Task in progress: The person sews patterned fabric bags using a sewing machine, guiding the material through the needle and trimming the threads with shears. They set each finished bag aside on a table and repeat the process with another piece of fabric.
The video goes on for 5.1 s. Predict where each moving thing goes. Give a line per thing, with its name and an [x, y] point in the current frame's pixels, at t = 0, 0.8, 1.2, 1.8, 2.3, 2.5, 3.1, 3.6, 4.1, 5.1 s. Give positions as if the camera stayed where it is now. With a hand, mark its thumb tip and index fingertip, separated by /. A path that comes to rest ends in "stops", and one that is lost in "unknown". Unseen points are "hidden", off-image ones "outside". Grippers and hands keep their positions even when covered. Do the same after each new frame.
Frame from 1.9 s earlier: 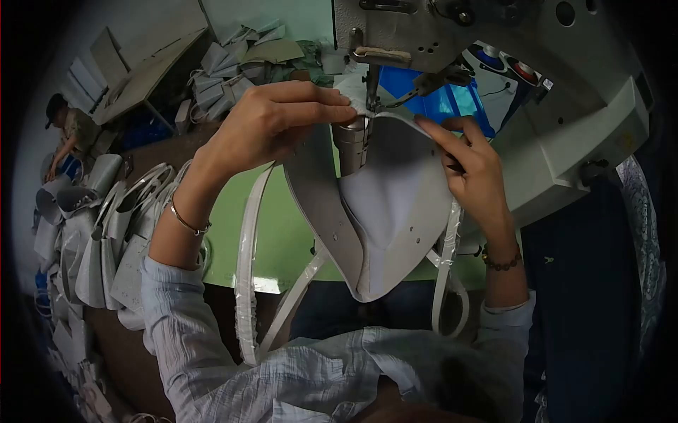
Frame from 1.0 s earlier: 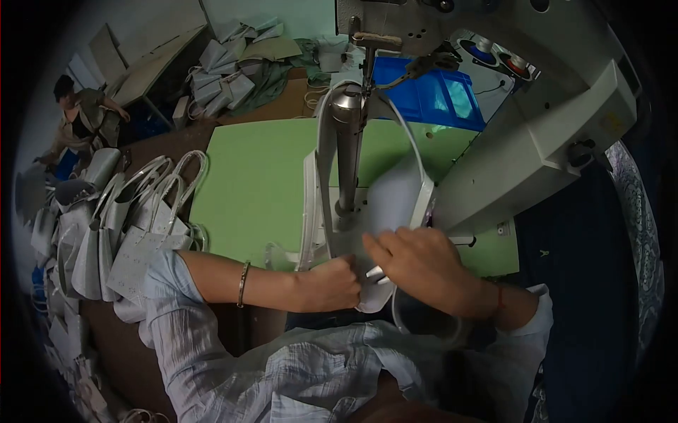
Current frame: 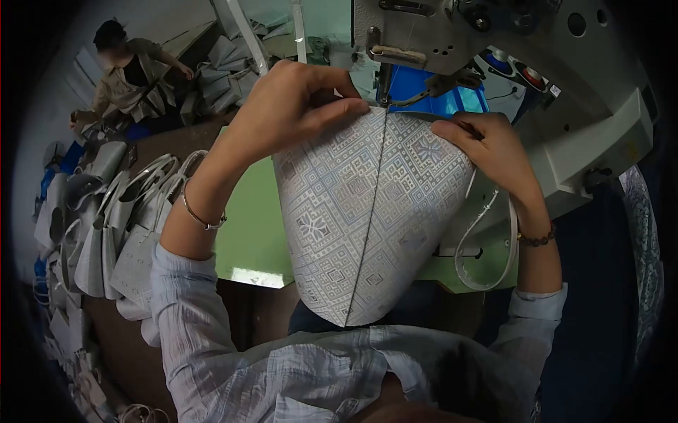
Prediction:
white patterned tote bag: [366, 206] [367, 201] [368, 194] [377, 178] [376, 170] [378, 165] [379, 148] [377, 132] [377, 117] [370, 108]
black thread snips: [468, 129] [431, 247] [403, 306] [415, 310] [425, 303] [429, 299] [438, 270] [446, 239] [451, 202] [446, 138]
left hand: [354, 110]/[347, 104] [360, 97]/[351, 96] [363, 82]/[353, 86] [336, 290]/[355, 170] [333, 273]/[339, 276] [338, 265]/[342, 267] [339, 233]/[353, 231] [341, 202]/[358, 193] [341, 170]/[357, 164] [334, 113]/[355, 109]
right hand: [436, 130]/[447, 138] [442, 121]/[445, 122] [373, 310]/[387, 292] [396, 286]/[403, 285] [404, 275]/[405, 269] [408, 270]/[409, 263] [413, 242]/[414, 233] [425, 213]/[422, 201] [434, 178]/[431, 167] [430, 130]/[429, 111]

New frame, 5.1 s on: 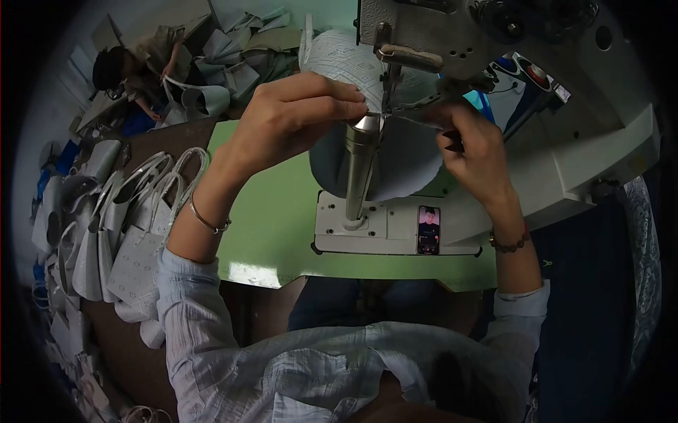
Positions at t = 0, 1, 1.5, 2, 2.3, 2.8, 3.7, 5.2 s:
white patterned tote bag: [373, 111] [291, 166] [272, 197] [272, 197] [272, 197] [272, 197] hidden hidden
white patterned tote bag: [143, 264] [143, 264] [143, 264] [145, 270] [200, 219] [253, 341] [373, 243] [359, 239]
black thread snips: [452, 142] [432, 155] [395, 237] [357, 269] [356, 274] [351, 293] [464, 141] [469, 136]
left hand: [334, 114]/[357, 111] [335, 129]/[352, 97] [243, 194]/[222, 200] [172, 264]/[170, 273] [239, 288]/[214, 277] [275, 308]/[258, 218] [373, 115]/[359, 114] [366, 121]/[379, 112]
right hand: [435, 132]/[435, 113] [418, 150]/[413, 124] [387, 228]/[381, 215] [346, 267]/[338, 260] [279, 282]/[260, 255] [306, 303]/[318, 290] [424, 130]/[426, 143] [445, 126]/[454, 110]

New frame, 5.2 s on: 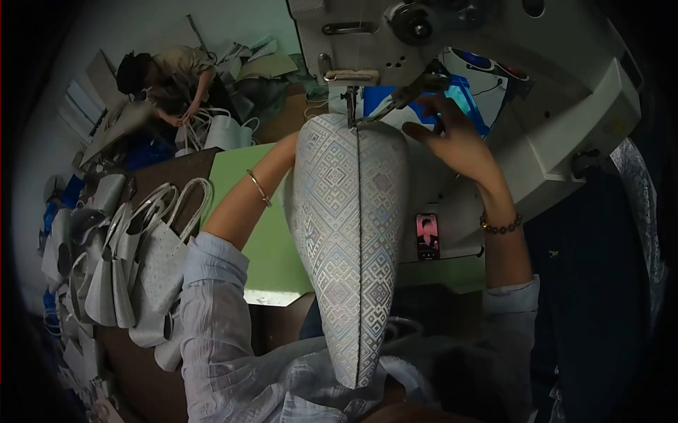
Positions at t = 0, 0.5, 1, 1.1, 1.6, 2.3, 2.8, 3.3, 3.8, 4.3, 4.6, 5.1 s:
white patterned tote bag: hidden [432, 140] [271, 88] [267, 101] hidden hidden hidden hidden hidden hidden hidden hidden
white patterned tote bag: [352, 233] [352, 233] [352, 233] [352, 233] [333, 231] [316, 219] [363, 242] [336, 249] [346, 257] [343, 246] [340, 245] [343, 228]
black thread snips: [436, 125] hidden hidden hidden hidden hidden hidden hidden [403, 359] [408, 359] [413, 356] [427, 341]
left hand: [346, 129]/[358, 120] [360, 112]/[368, 111] [240, 51]/[226, 47] [257, 69]/[235, 49] [360, 409]/[393, 348] [350, 374]/[367, 356] [289, 337]/[324, 332] [336, 319]/[357, 320] [318, 328]/[327, 333] [322, 346]/[327, 353] [319, 348]/[328, 356] [315, 330]/[326, 338]
right hand: [411, 119]/[420, 104] [379, 132]/[361, 111] [395, 226]/[394, 218] [375, 237]/[373, 236] [365, 248]/[359, 245] [383, 230]/[377, 228] [411, 220]/[404, 219] [404, 317]/[428, 271] [379, 331]/[372, 340] [382, 335]/[377, 343] [385, 331]/[385, 338] [409, 312]/[393, 322]

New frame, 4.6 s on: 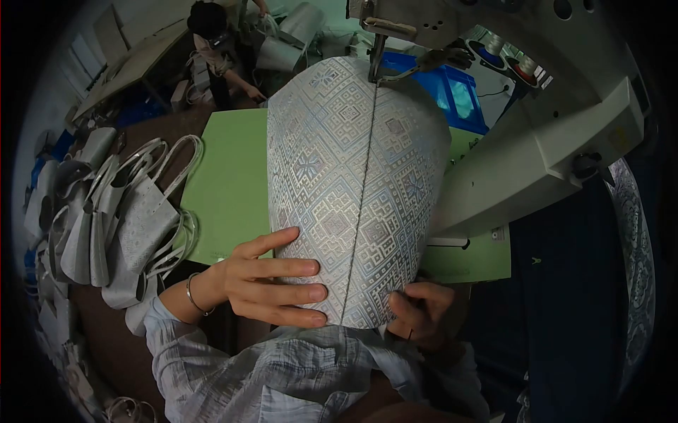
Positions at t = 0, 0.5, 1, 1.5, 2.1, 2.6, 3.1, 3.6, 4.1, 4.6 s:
white patterned tote bag: [355, 190] [359, 175] [362, 162] [366, 143] [369, 133] [368, 138] [364, 141] [363, 148] [362, 169] [357, 200]
black thread snips: [411, 330] [425, 315] [438, 288] [445, 257] [448, 228] [452, 197] [452, 174] [450, 149] [443, 147] [435, 167]
left hand: [309, 314]/[322, 321] [308, 291]/[322, 299] [310, 259]/[326, 264] [314, 224]/[335, 222] [318, 179]/[337, 177] [319, 148]/[345, 138] [315, 107]/[349, 101] [313, 90]/[350, 83] [317, 95]/[349, 71] [318, 277]/[350, 252]
right hand: [381, 301]/[384, 306] [406, 284]/[395, 289] [416, 259]/[402, 260] [419, 235]/[405, 222] [435, 202]/[414, 183] [424, 184]/[418, 151] [432, 164]/[418, 120] [443, 142]/[417, 102] [434, 140]/[419, 105] [425, 166]/[419, 130]

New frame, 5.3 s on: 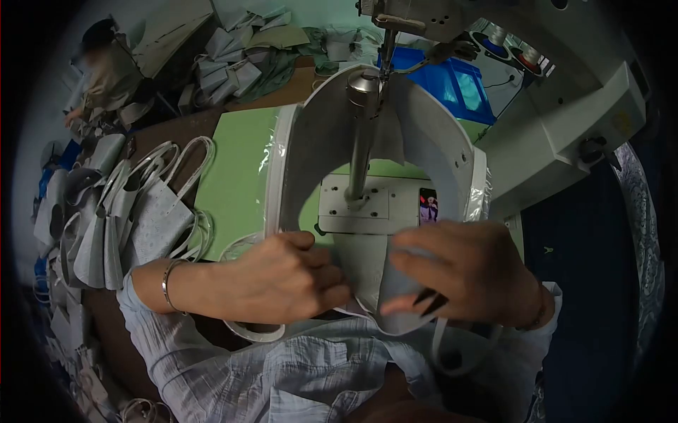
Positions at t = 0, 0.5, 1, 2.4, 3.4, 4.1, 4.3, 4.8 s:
white patterned tote bag: [379, 201] [385, 143] [369, 169] [369, 162] [364, 146] [366, 134] [366, 123] [360, 107]
black thread snips: [429, 301] [497, 160] [473, 102] [402, 270] [419, 268] [432, 250] [434, 239] [436, 207]
left hand: [323, 290]/[331, 279] [340, 137]/[333, 111] [350, 77]/[349, 70] [366, 64]/[359, 66] [321, 254]/[335, 254] [327, 228]/[339, 226] [326, 215]/[341, 211] [326, 184]/[341, 176]
right hand: [407, 287]/[410, 246] [457, 150]/[474, 145] [435, 96]/[454, 113] [378, 270]/[389, 253] [394, 253]/[404, 237] [401, 236]/[413, 212] [426, 218]/[417, 199] [431, 185]/[420, 168]

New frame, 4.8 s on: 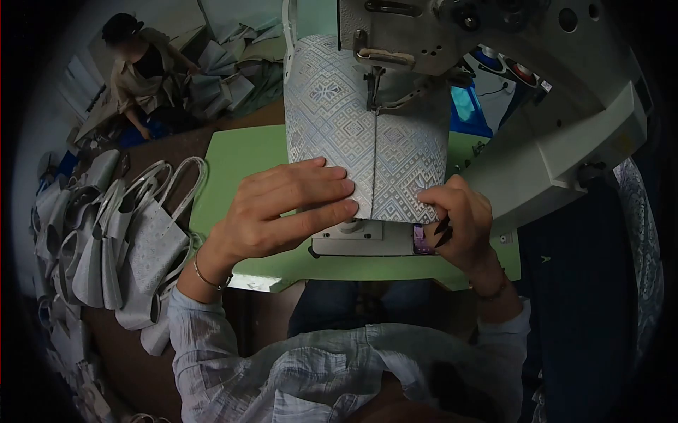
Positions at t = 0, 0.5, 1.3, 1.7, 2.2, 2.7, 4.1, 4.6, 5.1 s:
white patterned tote bag: [368, 135] [372, 115] [369, 112] [369, 109] [370, 110] [364, 111] [337, 151] stops
white patterned tote bag: [153, 245] [153, 245] [153, 245] [153, 245] [153, 245] [153, 245] [154, 235] [194, 287] [351, 259]
black thread snips: [443, 231] [449, 197] [450, 153] [444, 129] [441, 126] [441, 131] [394, 227] [415, 200] [451, 150]
left hand: [337, 213]/[352, 206] [339, 182]/[350, 174] [333, 128]/[352, 123] [329, 111]/[352, 106] [330, 109]/[355, 101] [334, 108]/[358, 95] [136, 260]/[134, 264] [231, 207]/[218, 208] [350, 166]/[338, 163]
right hand: [436, 208]/[428, 195] [426, 181]/[434, 160] [437, 145]/[433, 125] [433, 126]/[426, 105] [432, 123]/[425, 103] [432, 125]/[424, 103] [382, 221]/[376, 217] [302, 254]/[287, 217] [397, 146]/[394, 155]

